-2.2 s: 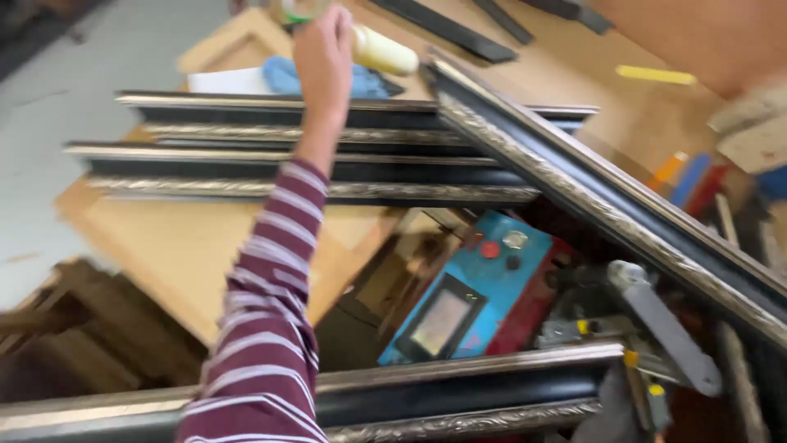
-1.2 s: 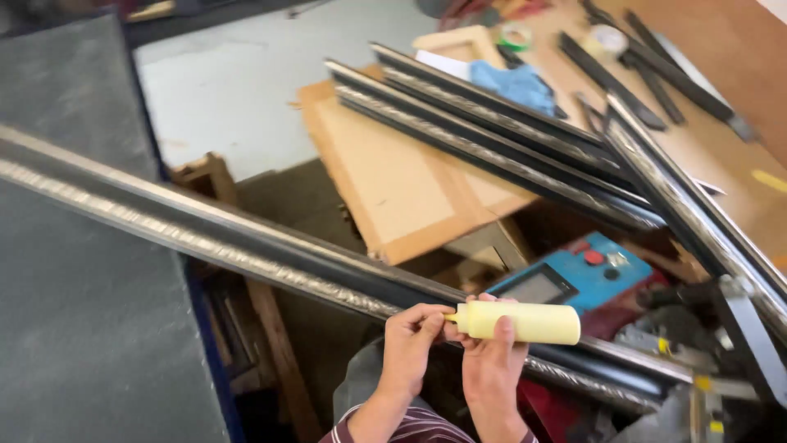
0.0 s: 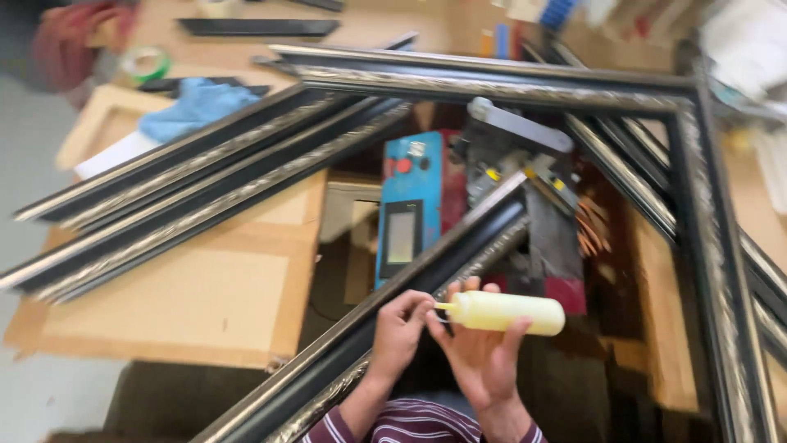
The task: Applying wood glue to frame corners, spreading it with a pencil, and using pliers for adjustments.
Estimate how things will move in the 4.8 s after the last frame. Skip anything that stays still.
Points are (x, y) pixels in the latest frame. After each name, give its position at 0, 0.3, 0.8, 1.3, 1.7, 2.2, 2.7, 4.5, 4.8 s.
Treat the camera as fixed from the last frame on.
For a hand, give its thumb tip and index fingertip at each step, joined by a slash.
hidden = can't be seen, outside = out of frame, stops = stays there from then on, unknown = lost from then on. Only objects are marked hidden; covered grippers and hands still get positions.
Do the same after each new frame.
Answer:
pale yellow glue squeeze bottle: (504, 313) (461, 199) (242, 60) (272, 67) (237, 119) (222, 88) (248, 73) hidden (258, 74)
left hand: (434, 300)/(438, 308) (402, 261)/(407, 252) (253, 174)/(257, 163) (272, 163)/(277, 154) (209, 110)/(185, 113) (214, 82)/(191, 77) (243, 70)/(222, 65) (260, 100)/(254, 94) (326, 131)/(329, 122)
right hand: (525, 321)/(490, 289) (479, 206)/(433, 188) (245, 82)/(252, 52) (240, 68)/(251, 66) (243, 130)/(239, 112) (232, 108)/(243, 91) (260, 95)/(269, 72) unknown

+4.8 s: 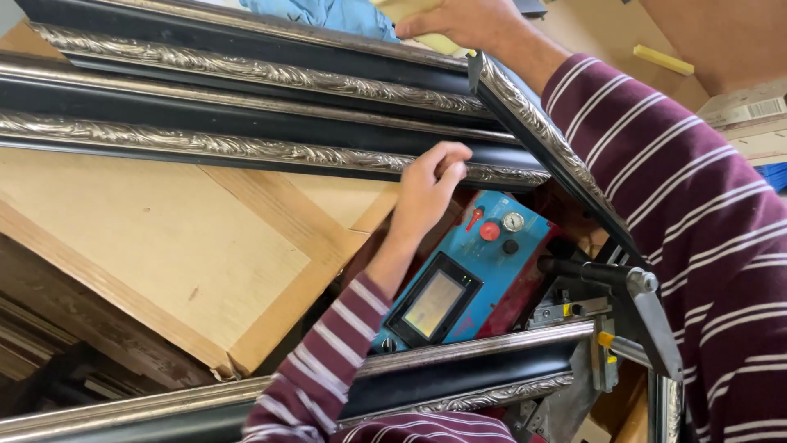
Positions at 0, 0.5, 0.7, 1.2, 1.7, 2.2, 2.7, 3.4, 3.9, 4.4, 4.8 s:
pale yellow glue squeeze bottle: (424, 22) (418, 34) (424, 36) (399, 54) (362, 204) (345, 213) (342, 209) (366, 151) (454, 15) (427, 31) (444, 37)
left hand: (457, 168)/(468, 159) (381, 226)/(390, 224) (377, 222)/(383, 221) (376, 215)/(377, 211) (355, 208)/(347, 157) (347, 247)/(340, 197) (345, 216)/(323, 171) (304, 211)/(289, 170) (327, 243)/(318, 229) stops
right hand: (393, 37)/(430, 25) (397, 49)/(429, 22) (400, 47)/(428, 20) (394, 40)/(386, 12) (350, 223)/(340, 165) (339, 259)/(359, 215) (330, 250)/(343, 227) (339, 206)/(345, 164) (419, 22)/(439, 3) (416, 66)/(426, 21) (419, 52)/(447, 19)

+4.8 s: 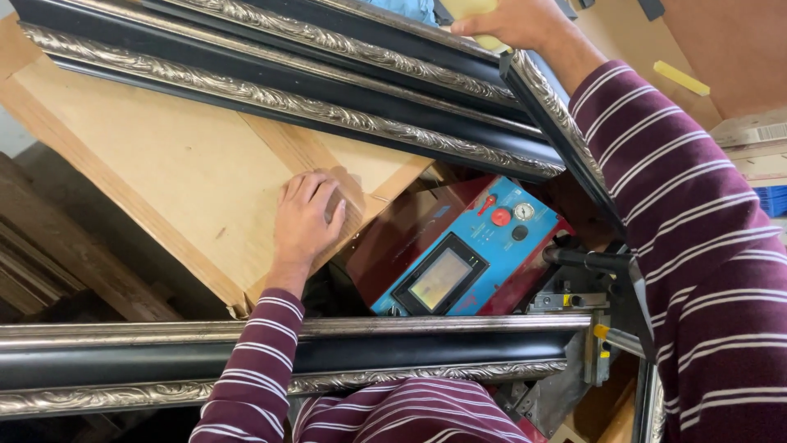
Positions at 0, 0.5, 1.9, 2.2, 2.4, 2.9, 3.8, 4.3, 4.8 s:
pale yellow glue squeeze bottle: (476, 17) (466, 19) (517, 73) (503, 70) (542, 15) (486, 8) (473, 22) (495, 17) (519, 11)
right hand: (451, 28)/(481, 3) (446, 33)/(470, 6) (504, 73)/(487, 47) (494, 62)/(467, 62) outside outside outside/(454, 3) unknown

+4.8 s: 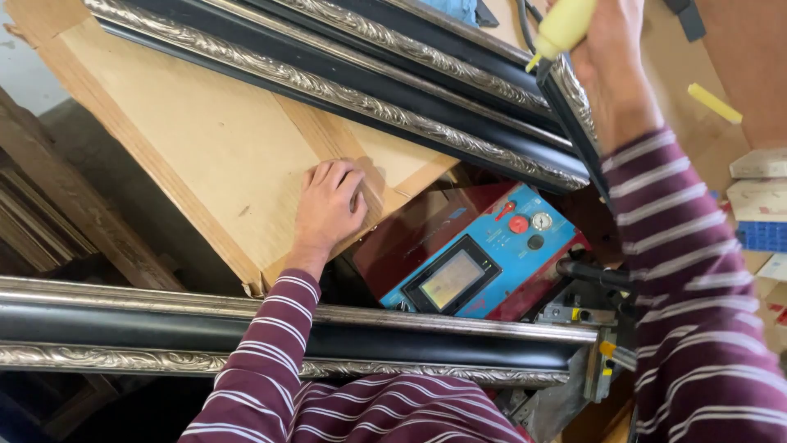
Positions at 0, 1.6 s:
pale yellow glue squeeze bottle: (566, 21) (577, 135)
right hand: outside (624, 121)/(563, 92)

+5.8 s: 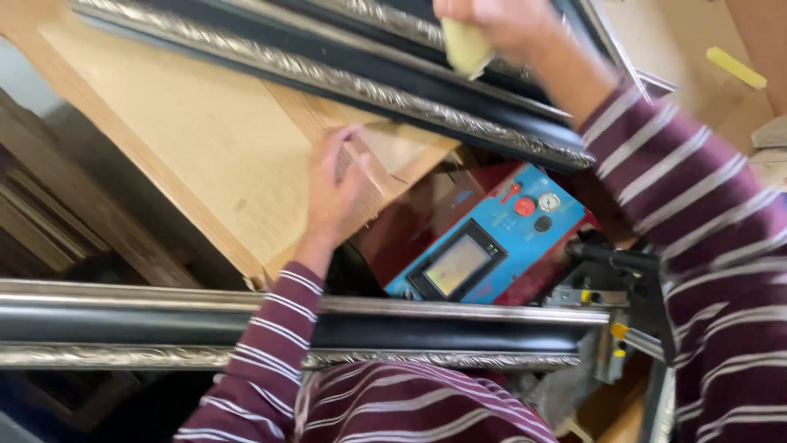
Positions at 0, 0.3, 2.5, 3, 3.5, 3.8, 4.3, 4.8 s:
pale yellow glue squeeze bottle: (467, 37) (451, 54) (467, 37) (464, 34) (410, 37) (420, 106) (567, 365) outside
left hand: (366, 157)/(361, 127) (450, 115)/(451, 73) (485, 31)/(468, 31) (483, 31)/(467, 28) (405, 35)/(425, 31) (411, 106)/(444, 100) (426, 288)/(443, 298) outside/(516, 384)
right hand: (440, 14)/(447, 16) (433, 89)/(437, 12) unknown

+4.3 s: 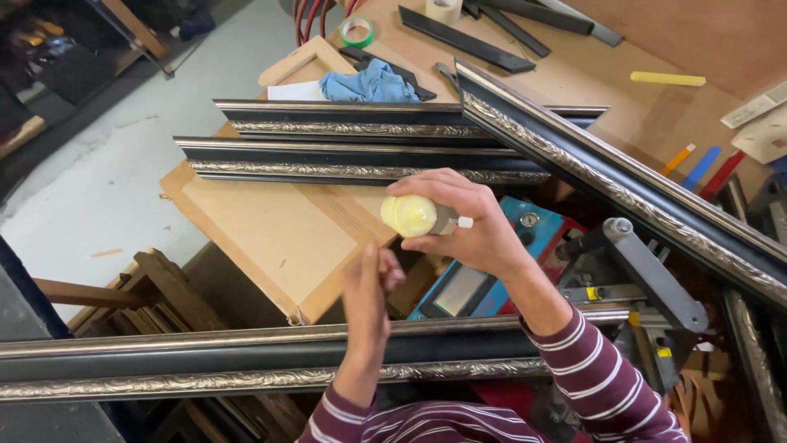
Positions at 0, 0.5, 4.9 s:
pale yellow glue squeeze bottle: (408, 214) (445, 299) (466, 319)
left hand: (378, 240)/(397, 252) (462, 324)/(438, 280) (479, 355)/(485, 337)
right hand: (397, 251)/(391, 195) (434, 344)/(427, 279) outside

